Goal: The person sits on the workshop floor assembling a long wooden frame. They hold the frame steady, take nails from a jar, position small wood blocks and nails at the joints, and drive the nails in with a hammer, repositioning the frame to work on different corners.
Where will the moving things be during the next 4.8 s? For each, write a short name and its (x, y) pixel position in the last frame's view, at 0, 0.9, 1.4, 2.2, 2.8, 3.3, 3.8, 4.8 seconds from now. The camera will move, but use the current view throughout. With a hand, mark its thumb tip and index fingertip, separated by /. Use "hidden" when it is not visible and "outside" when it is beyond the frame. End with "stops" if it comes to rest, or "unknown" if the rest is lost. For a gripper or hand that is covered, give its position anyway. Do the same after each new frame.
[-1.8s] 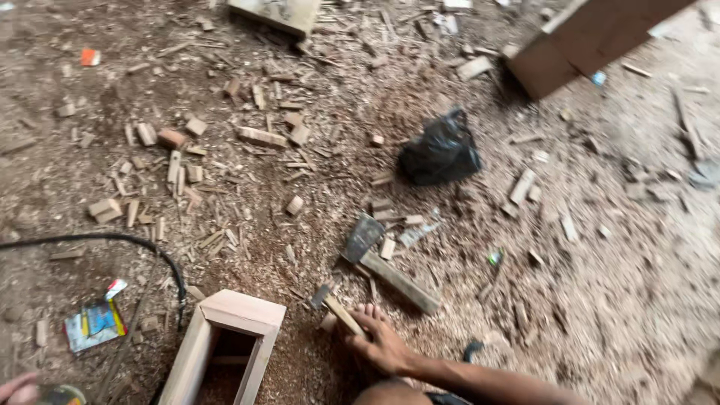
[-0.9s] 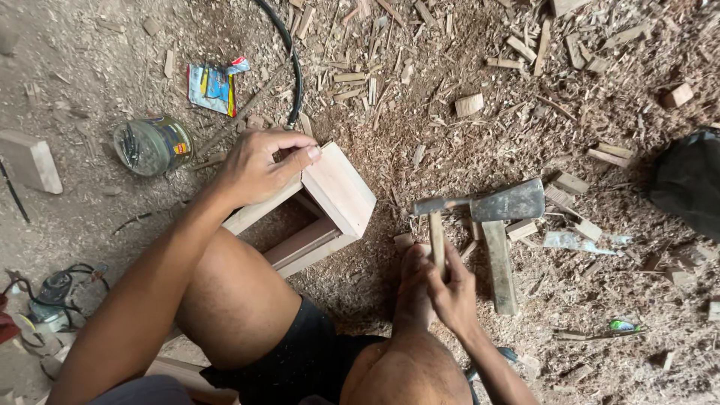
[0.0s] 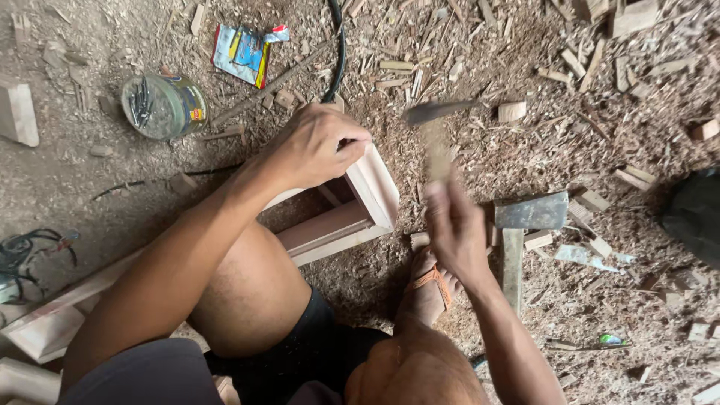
small hammer with wooden handle: (438, 146) (418, 185) (336, 149) (333, 151) (344, 145) (353, 141) (460, 181) (439, 184)
long wooden frame: (276, 225) (156, 291) (133, 317) (167, 294) (175, 281) (177, 289) (189, 277) (181, 284)
left hand: (361, 142)/(351, 157) (368, 250)/(308, 152) (372, 225)/(308, 149) (369, 223)/(316, 145) (372, 227)/(342, 149) (374, 224)/(342, 145) (363, 225)/(341, 150) (363, 223)/(326, 147)
right hand: (431, 196)/(436, 161) (422, 205)/(441, 167) (348, 182)/(379, 165) (356, 178)/(388, 156) (353, 166)/(386, 154) (353, 158)/(384, 154) (444, 190)/(456, 162) (441, 193)/(458, 157)

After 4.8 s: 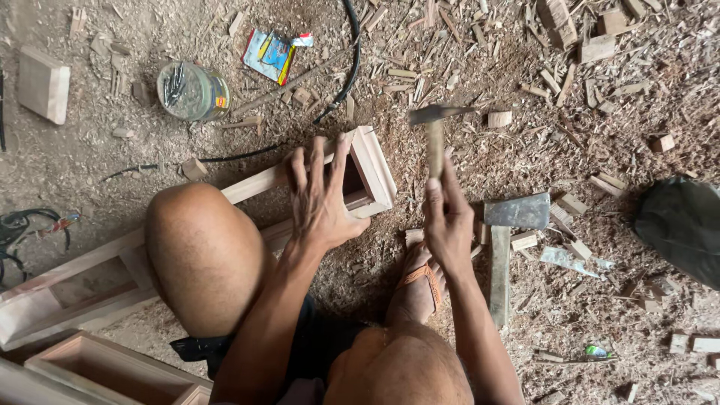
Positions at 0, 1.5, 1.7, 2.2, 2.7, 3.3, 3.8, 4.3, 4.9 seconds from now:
small hammer with wooden handle: (435, 144) (415, 151) (415, 151) (415, 151) (415, 151) (415, 151) (442, 141) (453, 136) (396, 151)
left hand: (362, 215)/(337, 135) (366, 222)/(350, 139) (367, 221)/(351, 137) (365, 222)/(351, 137) (367, 221)/(354, 142) (362, 217)/(343, 137) stops
right hand: (436, 184)/(452, 156) (362, 176)/(377, 134) (363, 178)/(376, 135) (364, 178)/(378, 134) (360, 176)/(375, 132) (385, 158)/(393, 141) (432, 174)/(438, 154) (455, 177)/(471, 147) (420, 181)/(431, 148)

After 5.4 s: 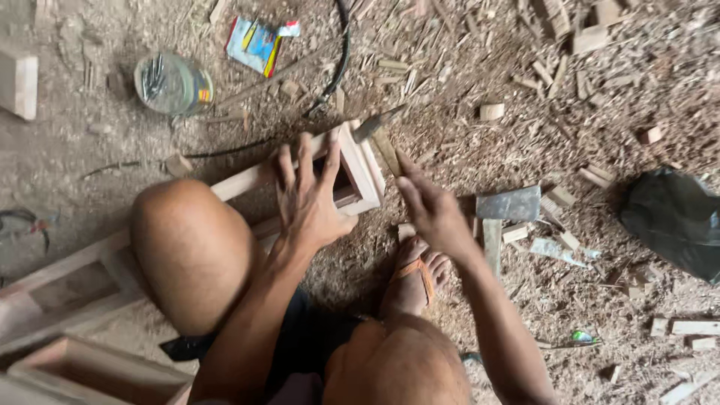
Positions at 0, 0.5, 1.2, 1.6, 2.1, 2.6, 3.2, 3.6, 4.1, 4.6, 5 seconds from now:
small hammer with wooden handle: (385, 149) (381, 146) (386, 145) (441, 120) (378, 150) (380, 156) (417, 209) (420, 214) (426, 189) (412, 159) (412, 159)
long wooden frame: (186, 231) (182, 230) (188, 234) (186, 233) (186, 234) (184, 233) (189, 231) (190, 231) (170, 235) (142, 258) (147, 273)
left hand: (351, 212)/(331, 130) (352, 213)/(323, 129) (364, 216)/(305, 139) (369, 217)/(301, 138) (360, 220)/(298, 139) (356, 220)/(297, 139) (358, 219)/(297, 141) (353, 217)/(295, 141) (341, 207)/(285, 142) (48, 232)/(69, 233) (98, 235)/(113, 245)
right hand: (416, 178)/(407, 156) (402, 186)/(401, 156) (424, 164)/(421, 134) (447, 164)/(460, 134) (413, 170)/(411, 139) (401, 193)/(405, 160) (430, 251)/(433, 220) (426, 252)/(431, 219) (432, 223)/(437, 201) (324, 166)/(343, 161) (346, 181)/(336, 176)

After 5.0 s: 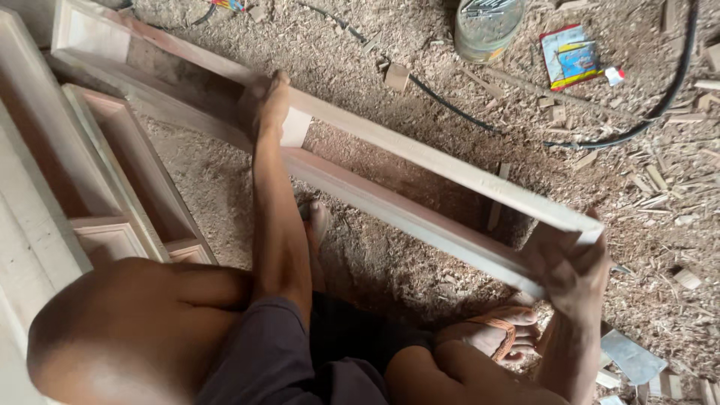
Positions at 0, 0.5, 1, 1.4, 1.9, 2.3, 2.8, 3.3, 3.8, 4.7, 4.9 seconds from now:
small hammer with wooden handle: (613, 270) (613, 270) (613, 270) (613, 270) (613, 270) (570, 287) (572, 284) (572, 282) (579, 301) (590, 304) (597, 312)
long wooden frame: (309, 146) (375, 103) (348, 107) (357, 157) (386, 152) (386, 152) (386, 152) (386, 152) (409, 181) (429, 162) (431, 158)
left hand: (285, 72)/(272, 88) (253, 73)/(255, 74) (229, 116)/(245, 73) (248, 133)/(257, 124) (342, 39)/(338, 27) (477, 3)/(480, 2) (487, 10)/(486, 5) (568, 20)/(574, 23) (601, 243)/(587, 238) (605, 266)/(595, 260) (589, 264)/(578, 259)
right hand: (550, 237)/(548, 226) (617, 228)/(703, 207) (636, 237)/(638, 220) (549, 251)/(575, 216) (593, 253)/(584, 251) (561, 317)/(562, 321) (560, 306)/(560, 307) (554, 298)/(559, 309) (558, 317)/(558, 317) (557, 326)/(565, 316) (562, 330)/(571, 323)

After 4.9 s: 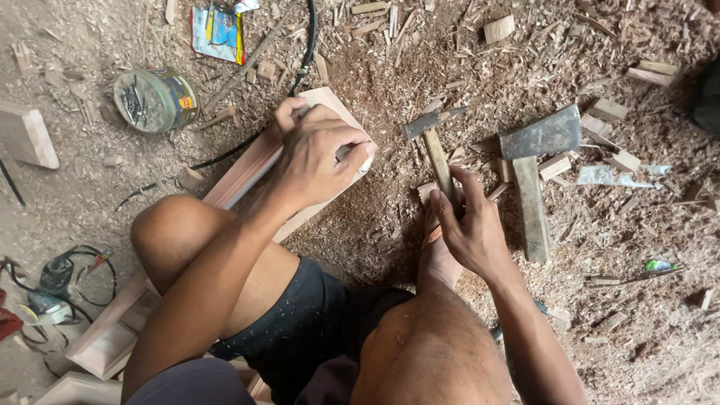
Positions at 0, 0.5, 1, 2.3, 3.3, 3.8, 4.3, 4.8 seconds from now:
small hammer with wooden handle: (435, 154) (458, 125) (426, 131) (444, 140) (390, 163) (398, 170) (422, 141) (425, 128)
long wooden frame: (231, 208) (231, 206) (232, 204) (212, 236) (210, 239) (209, 236) (210, 235) (217, 233)
left hand: (369, 147)/(364, 151) (367, 152)/(363, 152) (367, 151)/(363, 153) (347, 183)/(285, 88) (353, 181)/(284, 84) (357, 182)/(334, 99) (356, 184)/(335, 105) (348, 184)/(335, 108)
right hand: (437, 194)/(449, 171) (467, 175)/(472, 136) (447, 175)/(451, 138) (450, 183)/(459, 143) (431, 195)/(404, 174) (426, 196)/(409, 180) (432, 186)/(429, 150) (444, 164)/(457, 114)

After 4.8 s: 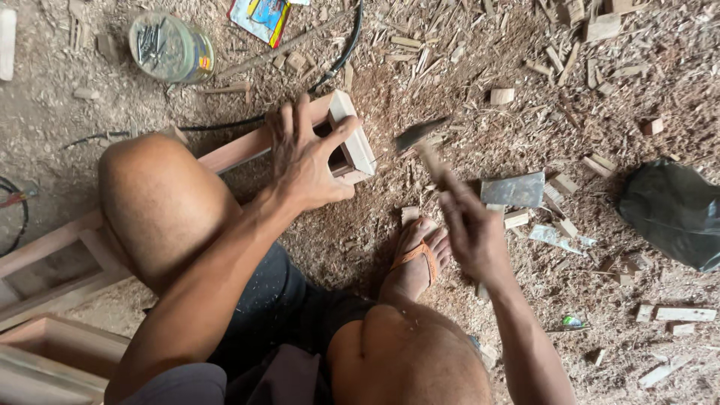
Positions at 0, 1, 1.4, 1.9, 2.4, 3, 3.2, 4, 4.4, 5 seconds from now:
small hammer with wooden handle: (431, 160) (513, 148) (405, 187) (417, 178) (423, 172) (417, 187) (418, 188) stops
long wooden frame: (197, 202) (192, 204) (190, 204) (187, 204) (171, 202) (165, 218) (165, 218) (165, 218) (165, 218) (217, 190)
small metal nail: hidden hidden hidden hidden hidden hidden hidden hidden (202, 76) (342, 92)
left hand: (344, 190)/(355, 120) (340, 191)/(351, 124) (338, 193)/(349, 126) (340, 190)/(349, 123) (345, 191)/(354, 112) (137, 60)/(143, 61) (158, 64)/(157, 66) (158, 71)/(154, 71) (197, 83)/(191, 75) (339, 96)/(335, 91)
right hand: (443, 193)/(465, 155) (467, 192)/(450, 199) (423, 217)/(424, 191) (428, 212)/(434, 183) (425, 204)/(432, 176) (411, 218)/(426, 189) (412, 218)/(425, 189) (409, 219)/(422, 192) stops

